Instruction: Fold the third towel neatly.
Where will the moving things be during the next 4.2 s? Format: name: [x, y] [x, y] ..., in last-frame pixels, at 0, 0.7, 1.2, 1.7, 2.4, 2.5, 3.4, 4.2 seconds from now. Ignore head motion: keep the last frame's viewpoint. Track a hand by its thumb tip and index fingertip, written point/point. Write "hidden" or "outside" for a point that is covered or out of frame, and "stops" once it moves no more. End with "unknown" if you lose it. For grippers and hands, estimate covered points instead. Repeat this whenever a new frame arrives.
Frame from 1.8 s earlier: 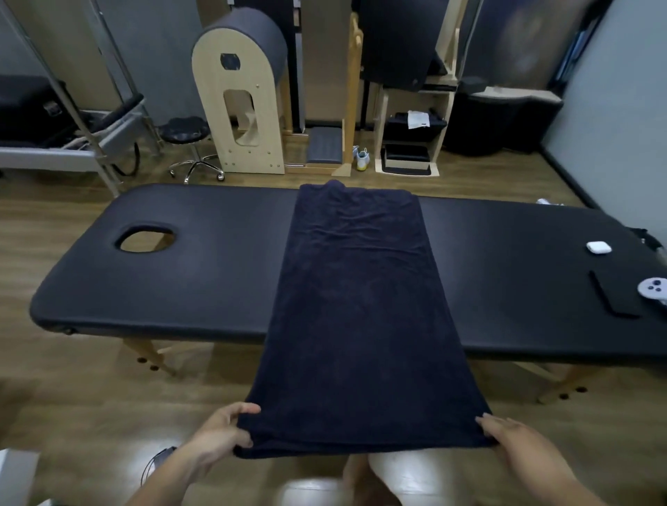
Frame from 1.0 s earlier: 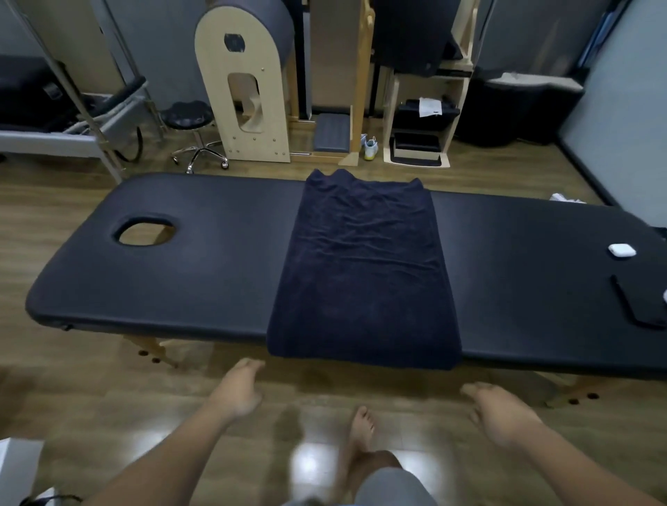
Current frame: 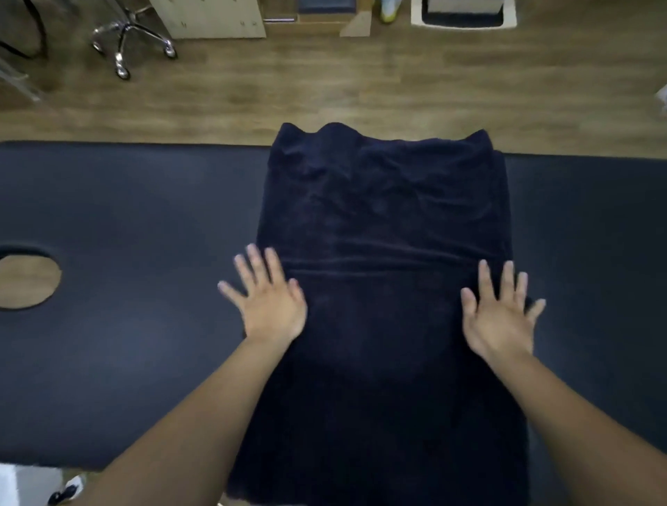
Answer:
dark navy towel: [386, 308] [379, 274] [380, 263] [381, 277] [377, 303] [377, 303] [377, 303] [377, 353]
left hand: [291, 277]/[268, 247] [325, 161]/[318, 139] [315, 145]/[298, 120] [286, 135]/[263, 117] [356, 251]/[354, 211] [368, 317]/[371, 280] [229, 470]/[224, 456] outside
right hand: [470, 291]/[487, 265] [410, 185]/[417, 161] [441, 155]/[454, 133] [477, 150]/[500, 140] [396, 261]/[404, 226] [381, 308]/[379, 274] [507, 478]/[517, 444] outside/[469, 505]

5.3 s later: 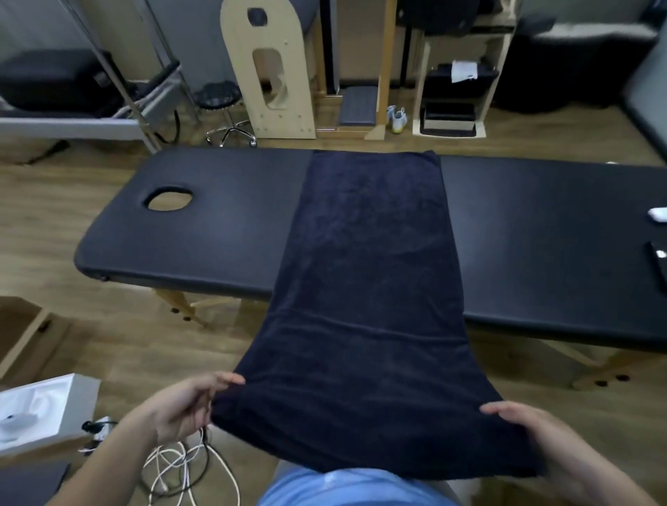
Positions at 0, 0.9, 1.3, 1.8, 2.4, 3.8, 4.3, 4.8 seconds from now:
dark navy towel: [373, 313] [376, 254] [374, 248] [374, 241] [373, 227] [371, 255] [374, 259] [379, 220]
left hand: [232, 398]/[245, 387] [295, 233]/[293, 240] [290, 267]/[293, 266] [323, 269]/[314, 294] [369, 204]/[380, 208] [302, 217]/[293, 210] [308, 210]/[294, 216] [315, 164]/[311, 169]
right hand: [500, 415]/[482, 412] [438, 258]/[454, 257] [439, 285]/[445, 282] [363, 306]/[371, 313] [362, 233]/[380, 220] [419, 233]/[428, 234] [428, 219]/[456, 219] [429, 172]/[438, 176]

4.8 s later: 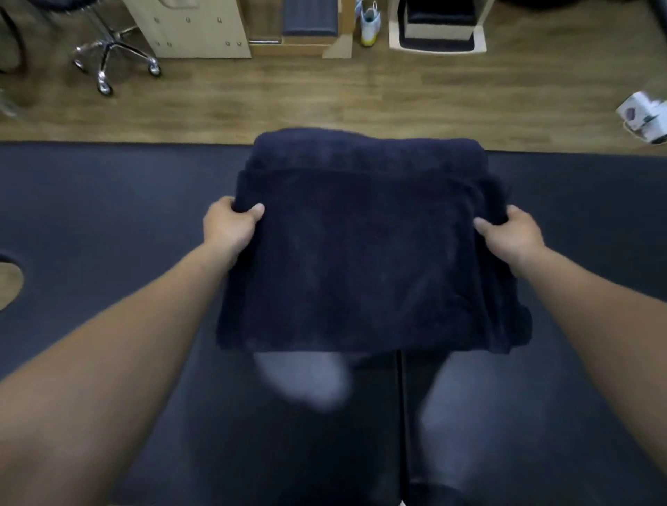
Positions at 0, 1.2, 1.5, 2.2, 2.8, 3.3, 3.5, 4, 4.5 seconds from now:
dark navy towel: [372, 245] [381, 292] [383, 300] [382, 301] [385, 289] [380, 290] [382, 297] [388, 317] [386, 306]
left hand: [259, 201]/[252, 207] [249, 369]/[257, 363] [238, 421]/[251, 396] [255, 331]/[256, 304] [239, 261]/[237, 260] [236, 361]/[250, 351] [243, 388]/[249, 384] [245, 432]/[229, 411] [275, 455]/[291, 414]
right hand: [478, 214]/[488, 214] [508, 378]/[504, 361] [534, 411]/[524, 391] [506, 319]/[524, 320] [506, 294]/[508, 291] [533, 370]/[518, 366] [536, 412]/[526, 405] [536, 420]/[552, 404] [491, 456]/[470, 410]

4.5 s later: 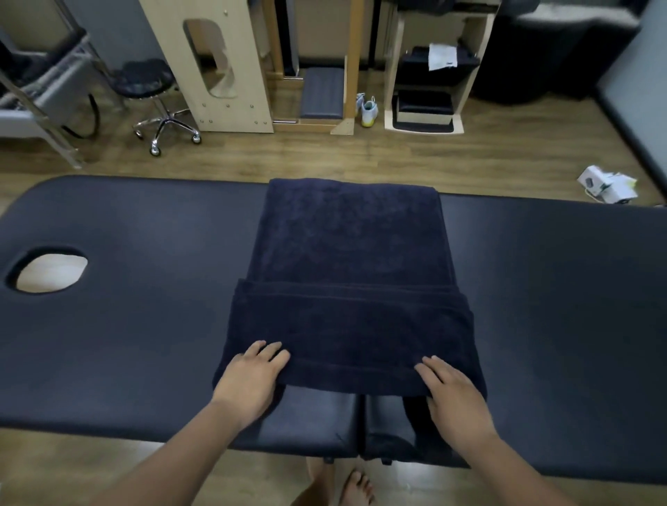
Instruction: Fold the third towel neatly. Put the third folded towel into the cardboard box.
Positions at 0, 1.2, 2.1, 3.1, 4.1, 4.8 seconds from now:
dark navy towel: [352, 289] [356, 339] [352, 340] [355, 332] [355, 342] outside
left hand: [258, 398]/[275, 369] [232, 364]/[232, 369] [272, 491]/[276, 420] [311, 335]/[314, 306] [282, 310]/[265, 320] outside
right hand: [433, 413]/[417, 375] [477, 368]/[478, 368] [422, 496]/[422, 421] [400, 341]/[403, 308] [440, 333]/[456, 348] outside

